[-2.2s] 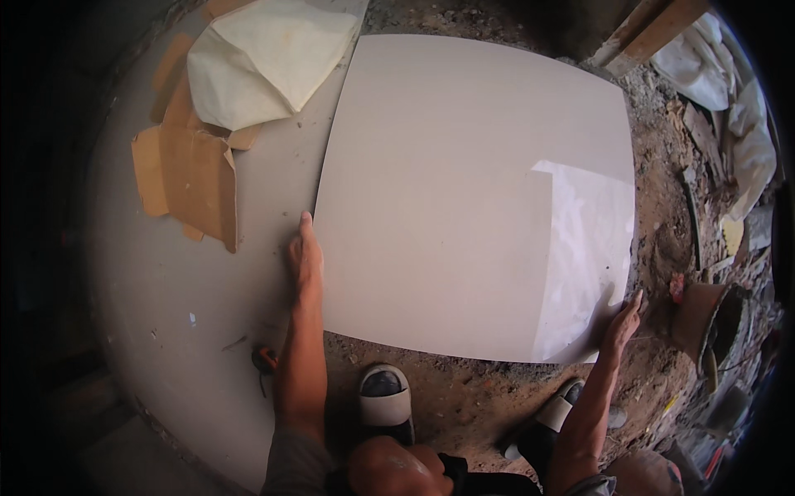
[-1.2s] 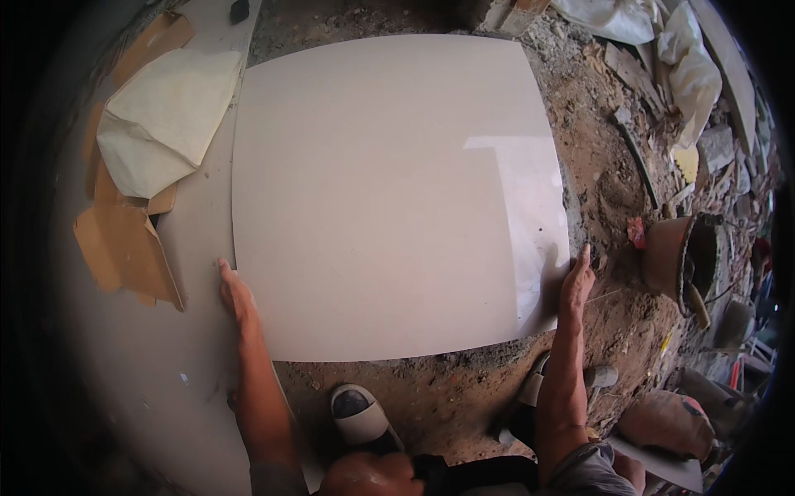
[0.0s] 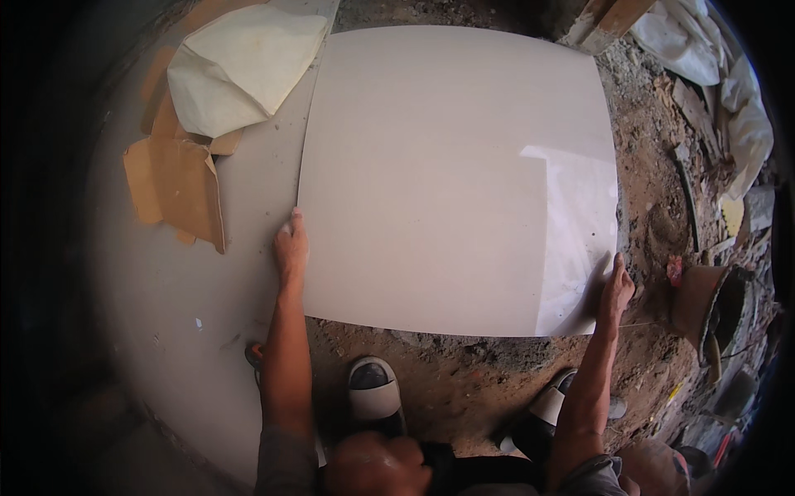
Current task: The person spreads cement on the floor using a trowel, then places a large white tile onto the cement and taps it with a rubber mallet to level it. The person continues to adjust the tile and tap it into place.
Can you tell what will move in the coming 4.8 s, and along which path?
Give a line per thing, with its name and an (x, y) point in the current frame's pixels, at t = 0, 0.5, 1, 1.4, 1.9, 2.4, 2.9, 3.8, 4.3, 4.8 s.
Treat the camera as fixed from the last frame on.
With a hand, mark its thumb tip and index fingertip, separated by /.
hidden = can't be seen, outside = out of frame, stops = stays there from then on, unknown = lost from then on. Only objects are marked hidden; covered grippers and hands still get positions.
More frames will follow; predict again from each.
large white floor tile: (462, 180) (459, 187) (461, 188) (479, 189) (425, 210) (392, 208) (383, 215) (450, 176) (464, 170) (455, 166)
left hand: (294, 209)/(297, 229) (277, 215)/(289, 226) (284, 231)/(282, 220) (304, 296)/(288, 270) (306, 306)/(286, 277) (309, 304)/(288, 274) (308, 308)/(290, 278) (337, 187)/(312, 160) (324, 178)/(312, 152) (323, 180)/(316, 154)
right hand: (621, 254)/(608, 263) (621, 251)/(612, 268) (602, 233)/(615, 235) (616, 229)/(626, 242) (415, 307)/(414, 263) (364, 311)/(331, 286) (355, 312)/(326, 281) (561, 178)/(591, 169) (454, 32)/(480, 22) (428, 30)/(461, 24)

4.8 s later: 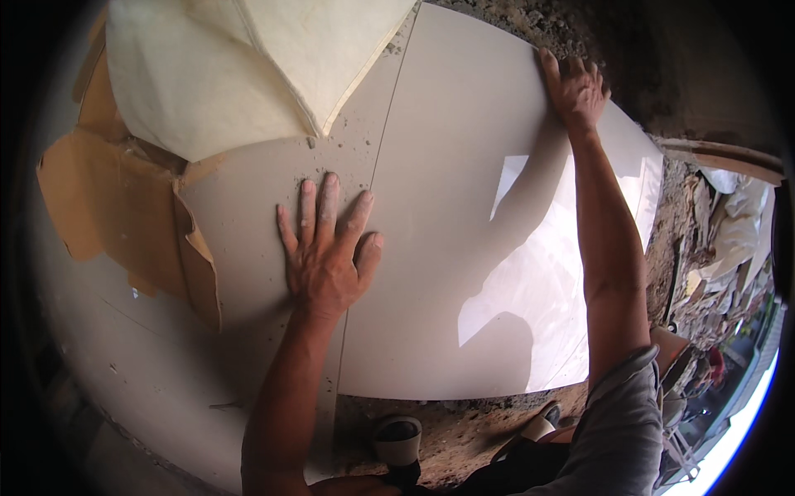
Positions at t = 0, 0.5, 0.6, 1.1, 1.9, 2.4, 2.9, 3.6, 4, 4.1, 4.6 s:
large white floor tile: (497, 211) (486, 272) (483, 273) (507, 266) (554, 269) stops
rubber mallet with wooden handle: hidden (543, 460) (549, 458) (570, 449) (587, 440) (597, 426) (674, 358) (667, 361) (659, 371) (664, 373) (642, 383)
left hand: (373, 238)/(365, 195) (376, 219)/(361, 174) (372, 214)/(361, 170) (415, 239)/(394, 188) (587, 275)/(595, 236) (571, 282)/(585, 240) (576, 294)/(585, 236) unknown
right hand: (542, 55)/(569, 61) (522, 185)/(552, 152) (501, 235)/(536, 199) (542, 335)/(579, 314) (556, 434)/(568, 431) (560, 442)/(562, 440) (610, 353)/(606, 353) (616, 347)/(609, 346) (617, 356)/(609, 352) (621, 362)/(611, 356) (607, 368)/(599, 363)

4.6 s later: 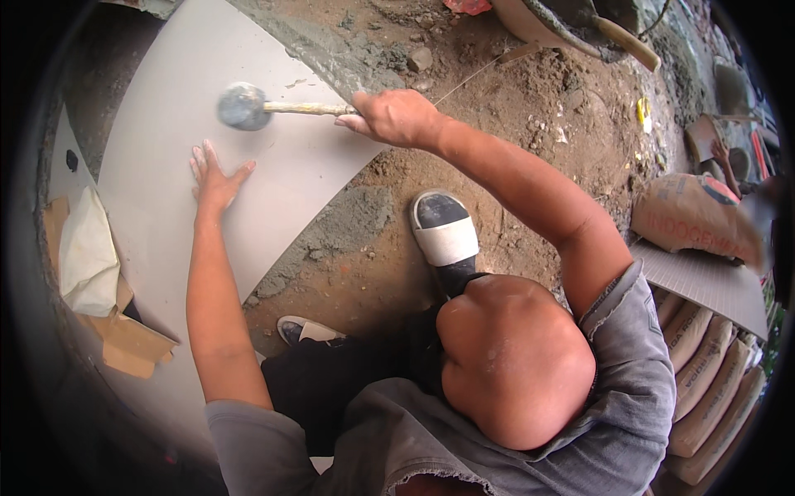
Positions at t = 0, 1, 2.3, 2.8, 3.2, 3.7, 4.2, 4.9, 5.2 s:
rubber mallet with wooden handle: (273, 108) (390, 47) (332, 78) (312, 84) (240, 29) (172, 32) (118, 109) (111, 119) (128, 131)
right hand: (332, 120)/(362, 113) (418, 84)/(441, 100) (381, 106)/(400, 115) (346, 109)/(371, 119) (272, 60)/(301, 63) (201, 70)/(226, 63) (149, 123)/(169, 110) (142, 139)/(164, 128) (148, 139)/(171, 127)

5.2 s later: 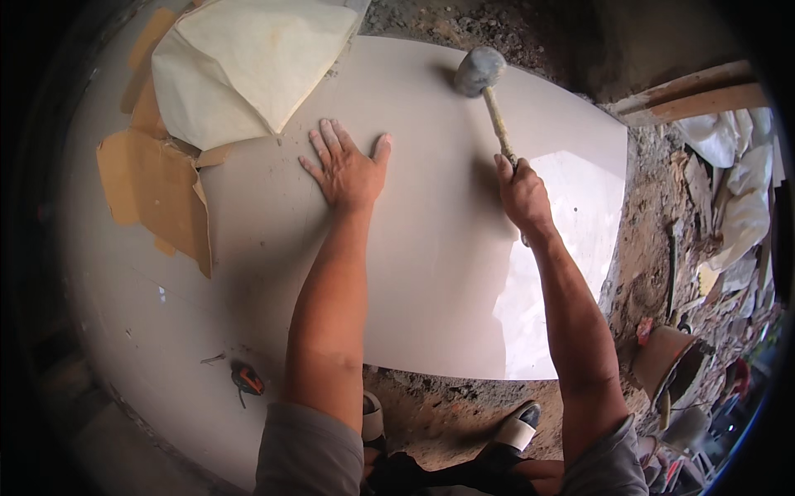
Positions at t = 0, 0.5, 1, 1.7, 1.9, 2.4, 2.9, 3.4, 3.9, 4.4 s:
rubber mallet with wooden handle: (491, 102) (578, 196) (589, 237) (535, 264) (543, 248) (634, 180) (614, 183) (614, 173) (611, 184) (612, 184)
right hand: (501, 154)/(514, 180) (572, 252)/(561, 266) (584, 284)/(567, 300) (521, 319)/(509, 336) (536, 313)/(532, 330) (610, 224)/(599, 242) (602, 223)/(596, 245) (609, 210)/(603, 232) (604, 219)/(598, 240) (604, 223)/(598, 236)

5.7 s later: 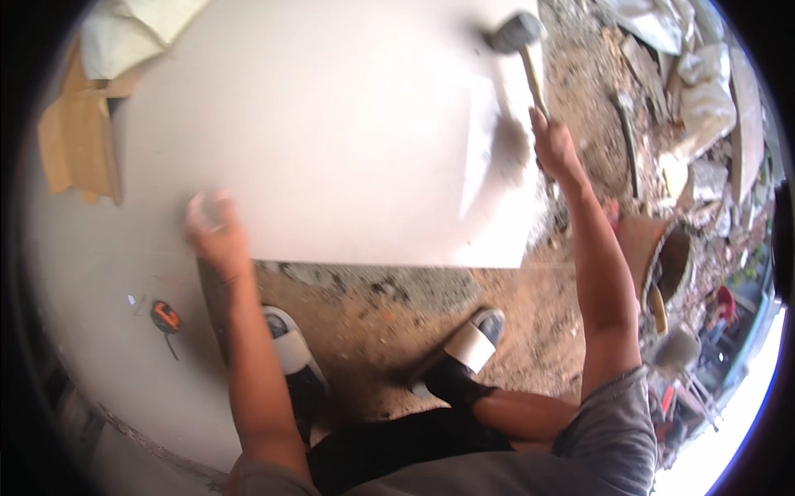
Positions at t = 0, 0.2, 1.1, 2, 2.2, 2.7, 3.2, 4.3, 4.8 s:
rubber mallet with wooden handle: (527, 60) (527, 66) outside outside outside outside (441, 94) (363, 135) (505, 183)
left hand: (228, 192)/(203, 192) (387, 107)/(345, 58) (389, 73)/(353, 27) (346, 48)/(300, 15) (295, 29)/(240, 21) (283, 27)/(226, 25) (211, 177)/(205, 142) (218, 214)/(210, 166) (195, 202)/(188, 161)
right hand: (532, 109)/(536, 133) (531, 114)/(532, 137) (472, 25)/(480, 53) (440, 24)/(453, 59) outside/(443, 22) (408, 33)/(424, 65) (439, 156)/(439, 178) (377, 197)/(379, 225) (559, 275)/(570, 281)

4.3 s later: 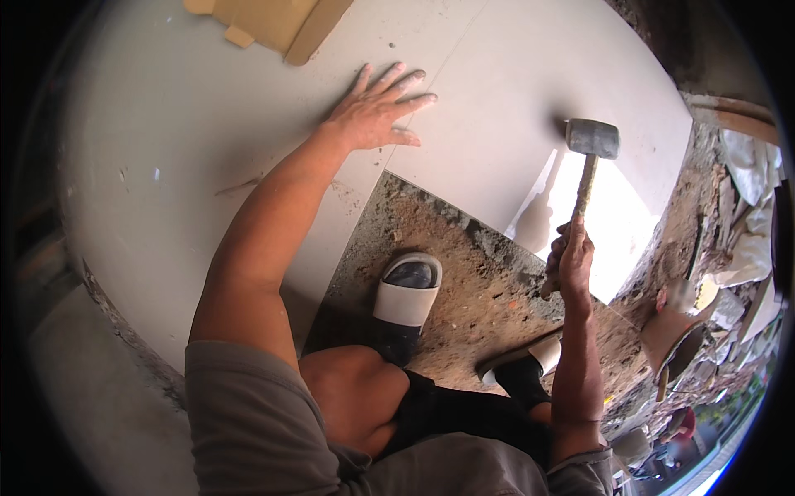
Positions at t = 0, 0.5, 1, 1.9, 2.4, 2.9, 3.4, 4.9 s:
rubber mallet with wooden handle: (589, 167) (650, 254) (604, 363) (582, 363) (655, 270) (658, 208) (544, 343) (629, 333)
cement trowel with wooden handle: (663, 376) (663, 376) (663, 376) (663, 376) (663, 376) (663, 376) (663, 376) (691, 144)
left hand: (418, 144)/(430, 96) (392, 118)/(407, 76) (532, 266)/(561, 236) (534, 268)/(560, 240) (610, 209)/(632, 162) (611, 214)/(630, 159) (605, 205)/(629, 153) (617, 214)/(622, 163)
right hand: (584, 217)/(559, 233) (649, 319)/(646, 327) (580, 384)/(566, 387) (558, 377)/(549, 385) (633, 320)/(629, 320) (644, 254)/(637, 265) (543, 378)/(547, 384) (699, 146)/(688, 147)

